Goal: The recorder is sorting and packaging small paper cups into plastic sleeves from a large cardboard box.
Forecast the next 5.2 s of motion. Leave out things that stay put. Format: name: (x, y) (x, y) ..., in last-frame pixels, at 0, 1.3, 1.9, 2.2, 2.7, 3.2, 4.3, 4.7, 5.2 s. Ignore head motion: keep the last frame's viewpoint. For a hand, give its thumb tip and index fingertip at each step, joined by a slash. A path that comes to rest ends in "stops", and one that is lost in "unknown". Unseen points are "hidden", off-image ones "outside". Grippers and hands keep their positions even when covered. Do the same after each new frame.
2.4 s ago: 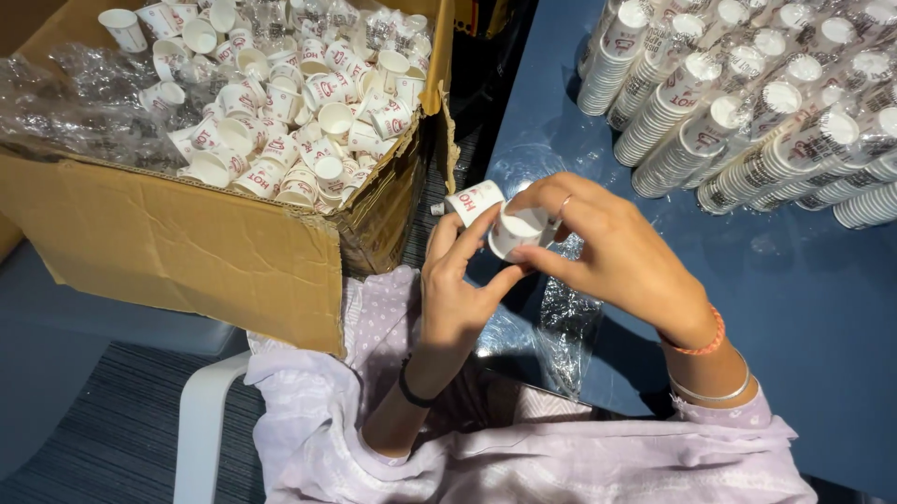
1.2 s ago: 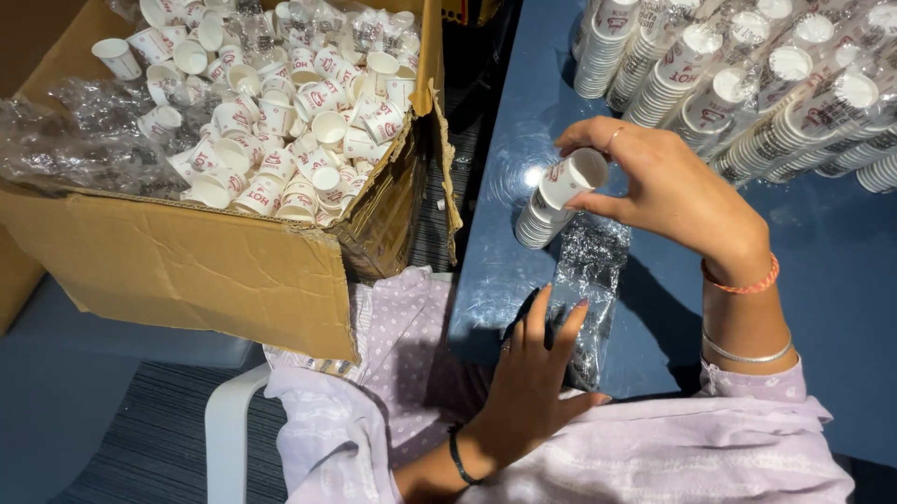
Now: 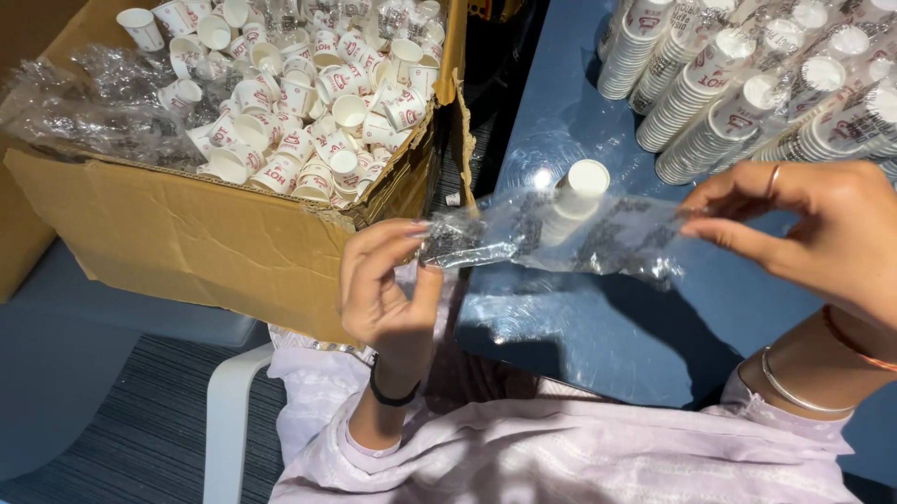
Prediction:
tall stack of paper cups: (570, 203) (570, 203) (570, 203) (570, 203) (570, 203) (570, 203) (568, 137) (572, 158) (574, 148)
clear plastic sleeve: (561, 235) (649, 182) (642, 230) (622, 192) (623, 178) (604, 175) (568, 118) (568, 143) (569, 138)
left hand: (431, 257)/(431, 245) (562, 137)/(562, 133) (554, 165)/(551, 163) (547, 162)/(545, 162) (549, 177)/(542, 188) (545, 189)/(532, 189) (551, 188)/(548, 153) (598, 228)/(586, 206) (608, 248)/(604, 220)
right hand: (697, 228)/(693, 206) (673, 109)/(691, 80) (619, 173)/(608, 167) (617, 174)/(615, 168) (604, 213)/(610, 200) (592, 225)/(590, 218) (574, 210)/(593, 152) (604, 194)/(610, 190) (620, 199)/(630, 218)

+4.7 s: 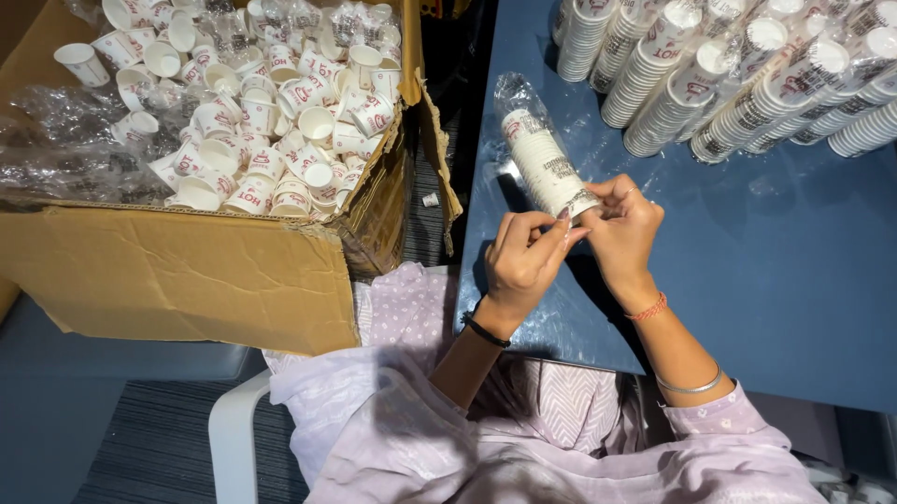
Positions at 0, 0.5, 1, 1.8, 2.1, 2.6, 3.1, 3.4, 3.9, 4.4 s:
tall stack of paper cups: (547, 165) (547, 154) (522, 179) (539, 170) (547, 179) (517, 174) (519, 198) (507, 203) (563, 208) (708, 186)
clear plastic sleeve: (541, 154) (542, 148) (520, 176) (533, 166) (543, 175) (513, 168) (512, 195) (502, 200) (563, 208) (711, 182)
left hand: (581, 232)/(566, 212) (593, 251)/(586, 224) (512, 216)/(506, 195) (566, 247)/(570, 220) (574, 252)/(572, 229) (523, 228)/(519, 221) (492, 209)/(491, 184) (483, 210)/(479, 183) (594, 269)/(533, 173) (610, 304)/(607, 219)
right hand: (582, 196)/(587, 191) (598, 198)/(610, 216) (536, 228)/(532, 213) (579, 200)/(594, 194) (587, 202)/(604, 200) (552, 219)/(566, 206) (576, 205)/(587, 201) (571, 219)/(570, 208) (576, 235)/(581, 192) (681, 233)/(719, 215)

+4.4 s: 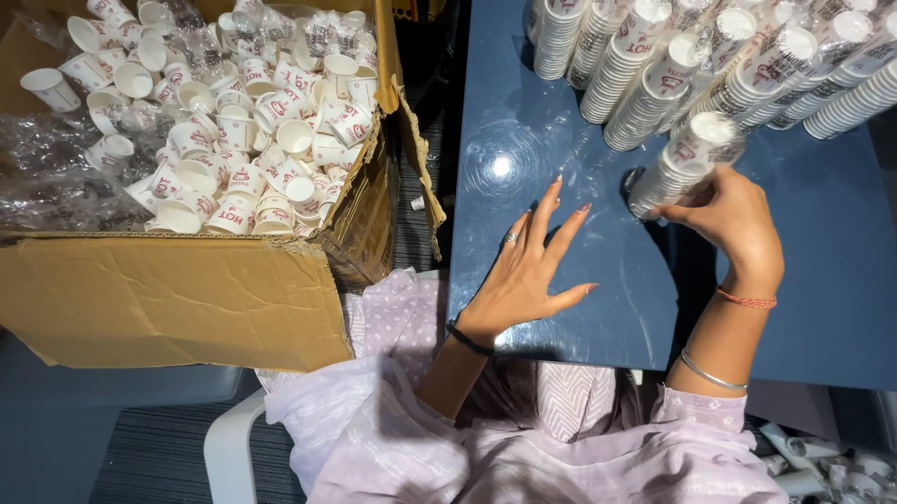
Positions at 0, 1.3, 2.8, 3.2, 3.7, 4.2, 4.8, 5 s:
tall stack of paper cups: (683, 165) (694, 132) stops
clear plastic sleeve: (685, 161) (694, 132) stops
white paper cup with red print: hidden hidden (374, 137) (433, 219) (508, 209) (514, 242) stops
white paper cup with red print: hidden hidden (376, 92) (462, 197) (439, 188) (528, 197) (526, 232) (514, 237)
left hand: (593, 290)/(583, 206) (571, 244)/(558, 211) (368, 103)/(353, 107) (448, 207)/(458, 202) (439, 171)/(436, 182) (499, 217)/(505, 202) (535, 262)/(496, 206) (537, 264)/(494, 202)
right hand: (661, 214)/(696, 193) (551, 195)/(576, 125) (514, 226)/(517, 176) (464, 229)/(449, 196) (515, 232)/(495, 193) (520, 227)/(522, 170) (529, 259)/(506, 221) (516, 235)/(495, 179)

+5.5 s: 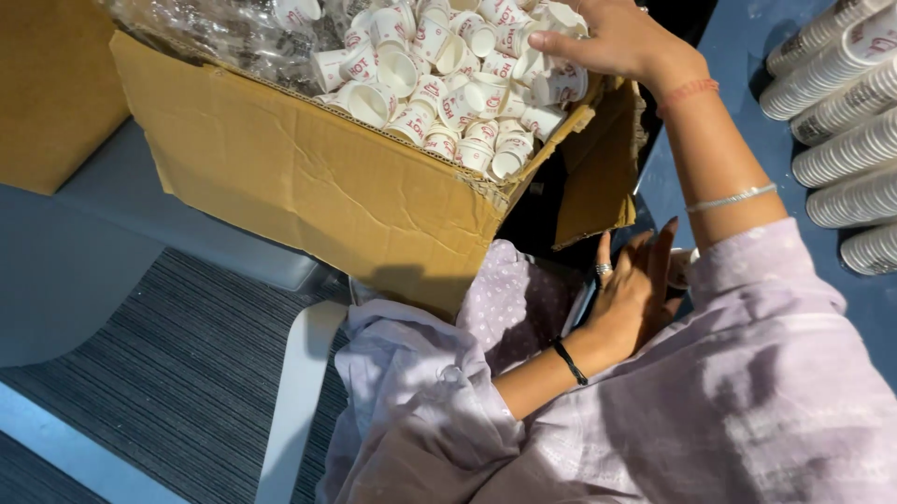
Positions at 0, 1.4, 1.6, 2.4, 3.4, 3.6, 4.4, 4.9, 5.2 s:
white paper cup with red print: hidden (722, 172) (717, 256) (719, 252) (720, 274) (718, 278) hidden hidden hidden
white paper cup with red print: hidden (817, 131) (809, 228) (790, 235) (770, 235) (793, 235) (739, 281) (746, 273) (737, 285)
white paper cup with red print: hidden (792, 188) (786, 280) (833, 287) (804, 280) (831, 285) (819, 320) (808, 306) (838, 273)
left hand: (678, 298)/(667, 227) (692, 298)/(649, 205) (705, 318)/(686, 231) (710, 274)/(694, 218) (718, 296)/(720, 246) (724, 306)/(726, 242) (726, 304)/(732, 261) stops
right hand: (538, 54)/outside (734, 195)/(760, 150) (738, 273)/(762, 228) (889, 235)/(821, 230) (838, 225)/(786, 216) (876, 230)/(820, 215) (823, 263)/(750, 253) (841, 242)/(769, 257) (896, 244)/(835, 245)

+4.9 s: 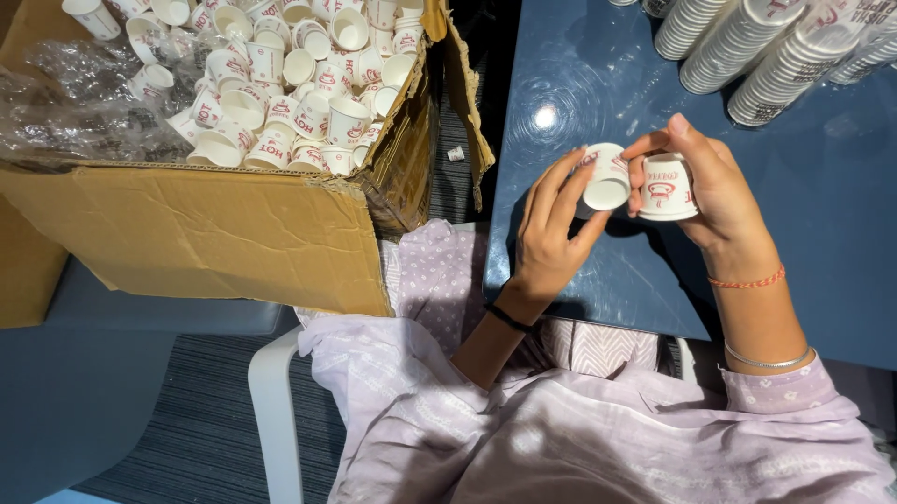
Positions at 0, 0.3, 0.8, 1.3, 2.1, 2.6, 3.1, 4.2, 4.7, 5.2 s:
white paper cup with red print: (667, 186) (684, 145) (605, 174) (582, 182) (582, 182) (582, 182) (582, 182) hidden hidden hidden
white paper cup with red print: hidden hidden hidden hidden hidden hidden (467, 87) (596, 182) (598, 175) hidden
white paper cup with red print: hidden hidden hidden hidden hidden (337, 94) (537, 95) (720, 123) (709, 122) (704, 129)
white paper cup with red print: hidden hidden hidden hidden hidden hidden (531, 163) (668, 183) (670, 181) (680, 201)
white paper cup with red print: hidden hidden hidden hidden hidden hidden hidden (670, 119) (687, 113) (703, 108)
left hand: (607, 207)/(590, 163) (615, 210)/(595, 166) (601, 218)/(560, 154) (611, 225)/(561, 151) (600, 219)/(554, 156) (595, 219)/(551, 162) (555, 205)/(484, 172) (620, 200)/(573, 162) (620, 199)/(585, 141) (707, 177)/(692, 89)
right hand: (680, 115)/(634, 152) (732, 97)/(683, 118) (594, 193)/(600, 151) (609, 143)/(611, 132) (367, 158)/(362, 146) (366, 115)/(350, 84) (537, 147)/(504, 91) (682, 183)/(666, 128) (684, 170)/(670, 117) (693, 173)/(689, 123)

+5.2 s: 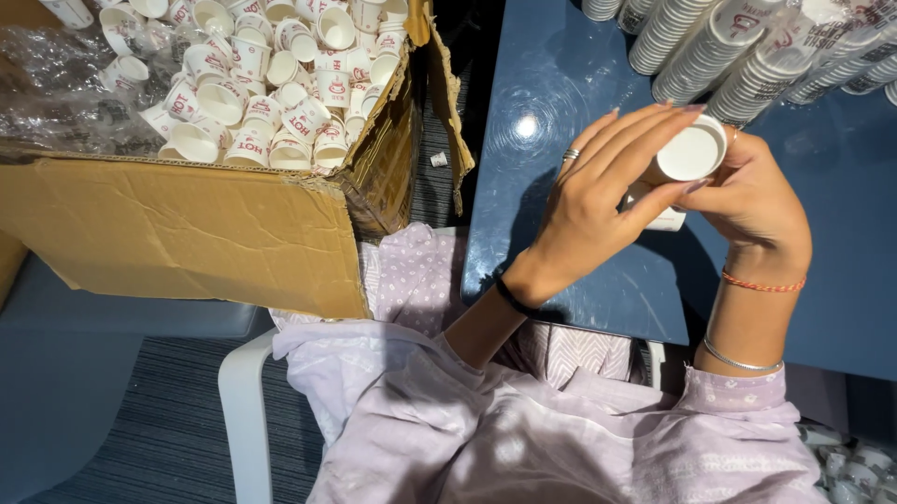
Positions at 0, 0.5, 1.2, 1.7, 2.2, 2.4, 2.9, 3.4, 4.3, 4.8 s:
white paper cup with red print: (688, 150) (595, 189) hidden hidden hidden hidden hidden hidden hidden hidden
white paper cup with red print: (664, 216) (663, 167) (623, 173) (600, 194) hidden hidden hidden hidden hidden hidden
white paper cup with red print: (687, 133) (702, 128) (686, 129) (653, 156) (584, 186) (540, 198) stops
bunch of white paper cups: hidden hidden hidden hidden hidden hidden hidden hidden (335, 121) (479, 91)
left hand: (690, 195)/(678, 113) (603, 209)/(597, 158) (627, 201)/(608, 155) (602, 221)/(583, 173) (586, 233)/(558, 172) (587, 237)/(562, 181) (569, 231)/(544, 181) (462, 226)/(443, 190) (589, 247)/(575, 213) (577, 240)/(548, 176)
right hand: (676, 190)/(674, 143) (675, 150)/(691, 95) (686, 131)/(679, 88) (670, 162)/(663, 123) (600, 225)/(585, 156) (586, 180)/(614, 111) (342, 146)/(336, 113) (338, 136)/(319, 125) (345, 102)/(334, 102) (519, 117)/(487, 86)

